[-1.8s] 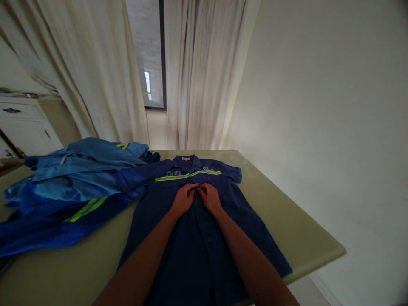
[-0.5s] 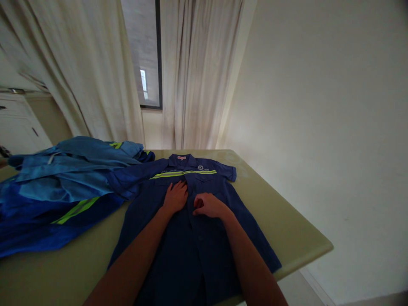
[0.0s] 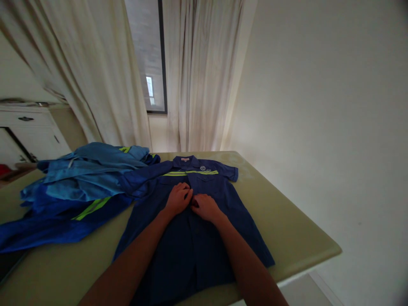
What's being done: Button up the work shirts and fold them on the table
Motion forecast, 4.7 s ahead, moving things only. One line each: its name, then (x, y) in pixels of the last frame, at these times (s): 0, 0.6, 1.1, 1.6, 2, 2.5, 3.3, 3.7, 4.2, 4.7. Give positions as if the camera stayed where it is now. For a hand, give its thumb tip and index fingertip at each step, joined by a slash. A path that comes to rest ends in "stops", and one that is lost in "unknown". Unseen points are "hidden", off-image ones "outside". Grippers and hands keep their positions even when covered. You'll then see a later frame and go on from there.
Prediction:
left hand: (192, 191)/(192, 197) (188, 198)/(190, 199) (193, 204)/(192, 211) (192, 200)/(194, 201) unknown
right hand: (193, 207)/(193, 206) (191, 206)/(192, 208) (195, 206)/(198, 204) (197, 231)/(199, 214) (190, 222)/(192, 213) (191, 223)/(191, 220) (191, 220)/(197, 214) (192, 219)/(197, 213) (192, 210)/(199, 210) (196, 194)/(200, 190)

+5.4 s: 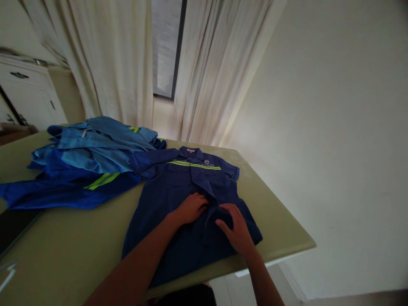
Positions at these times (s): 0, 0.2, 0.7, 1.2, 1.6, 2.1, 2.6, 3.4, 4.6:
navy work shirt with reflective stripe: (194, 201) (194, 204) (194, 206) (193, 216) (194, 220) (197, 220) (198, 218) stops
left hand: (206, 209)/(211, 207) (210, 215)/(214, 209) (213, 225)/(217, 217) (220, 241)/(224, 231) (219, 250)/(225, 244) (214, 230)/(219, 223) (197, 195)/(199, 194) stops
right hand: (219, 219)/(220, 207) (226, 250)/(226, 228) (254, 256)/(244, 248) (213, 201)/(212, 197) (189, 192)/(193, 180) (205, 190)/(203, 184) (204, 191)/(204, 188) (202, 191)/(201, 193) (199, 191)/(199, 191)

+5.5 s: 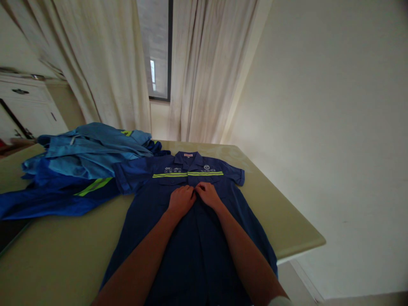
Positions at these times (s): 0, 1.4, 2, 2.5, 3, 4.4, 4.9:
navy work shirt with reflective stripe: (193, 218) (194, 209) stops
left hand: (194, 193)/(192, 194) (185, 183)/(188, 180) (194, 202)/(196, 203) (195, 200)/(198, 198) (191, 204)/(196, 202) (193, 203)/(193, 201) (196, 199)/(195, 200)
right hand: (197, 188)/(195, 191) (195, 198)/(196, 196) (199, 194)/(196, 193) (200, 197)/(197, 196) (199, 203)/(198, 202) (198, 202)/(195, 200) (199, 198)/(197, 197)

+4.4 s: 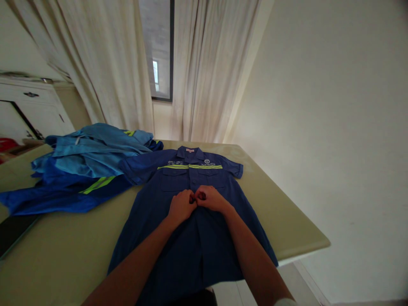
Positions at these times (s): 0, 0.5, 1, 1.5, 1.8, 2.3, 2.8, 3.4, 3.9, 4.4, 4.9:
navy work shirt with reflective stripe: (194, 207) (195, 208) (195, 208) (195, 196) stops
left hand: (194, 202)/(194, 200) (196, 198)/(196, 199) (196, 200)/(195, 200) (199, 190)/(200, 182) (194, 187)/(196, 186) (201, 211)/(201, 210) (198, 206)/(202, 204) (198, 210)/(196, 212) stops
right hand: (198, 201)/(196, 199) (199, 197)/(198, 196) (198, 196)/(198, 196) (199, 194)/(204, 195) (203, 207)/(203, 206) (204, 200)/(204, 202) (202, 203)/(203, 202) (204, 212)/(202, 210) stops

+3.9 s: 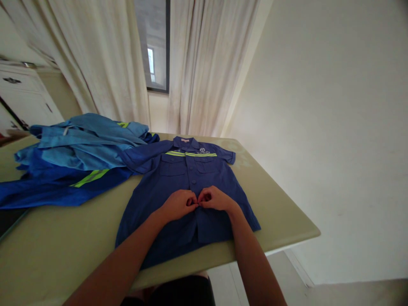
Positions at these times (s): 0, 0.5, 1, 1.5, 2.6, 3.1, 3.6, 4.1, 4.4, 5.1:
navy work shirt with reflective stripe: (190, 188) (190, 188) (190, 188) (190, 188) (198, 217) (200, 219) (201, 213) (202, 211) (201, 211) (202, 219)
left hand: (196, 206)/(195, 206) (196, 207)/(196, 206) (196, 205)/(195, 205) (193, 204)/(192, 202) (162, 255)/(168, 227) (145, 178)/(137, 170) (150, 172)/(144, 175) (163, 165)/(160, 160) (161, 165)/(160, 163) (156, 175)/(161, 170)
right hand: (201, 205)/(199, 204) (202, 203)/(200, 203) (201, 205)/(198, 203) (197, 201)/(196, 202) (234, 243)/(238, 222) (204, 174)/(208, 167) (226, 163)/(228, 160) (227, 166)/(227, 160) (229, 166)/(228, 163) (243, 176)/(237, 170)

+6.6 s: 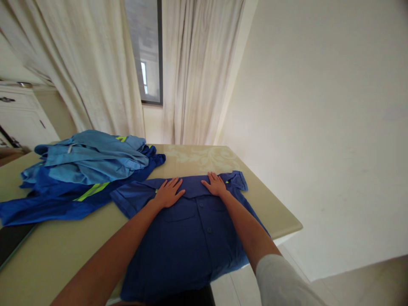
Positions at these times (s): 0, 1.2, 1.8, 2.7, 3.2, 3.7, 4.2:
navy work shirt with reflective stripe: (194, 225) (195, 226) (196, 225) (195, 227) (196, 225) (174, 223) (177, 226)
left hand: (184, 190)/(183, 181) (157, 191)/(158, 185) (157, 193)/(157, 183) (157, 195)/(155, 189) (153, 199)/(156, 193) (141, 192)/(146, 182) (142, 195)/(140, 202)
right hand: (201, 180)/(207, 172) (179, 179)/(176, 178) (160, 186)/(162, 182) (171, 179)/(171, 173) (164, 181)/(165, 179) (144, 171)/(142, 163) (212, 172)/(219, 166)

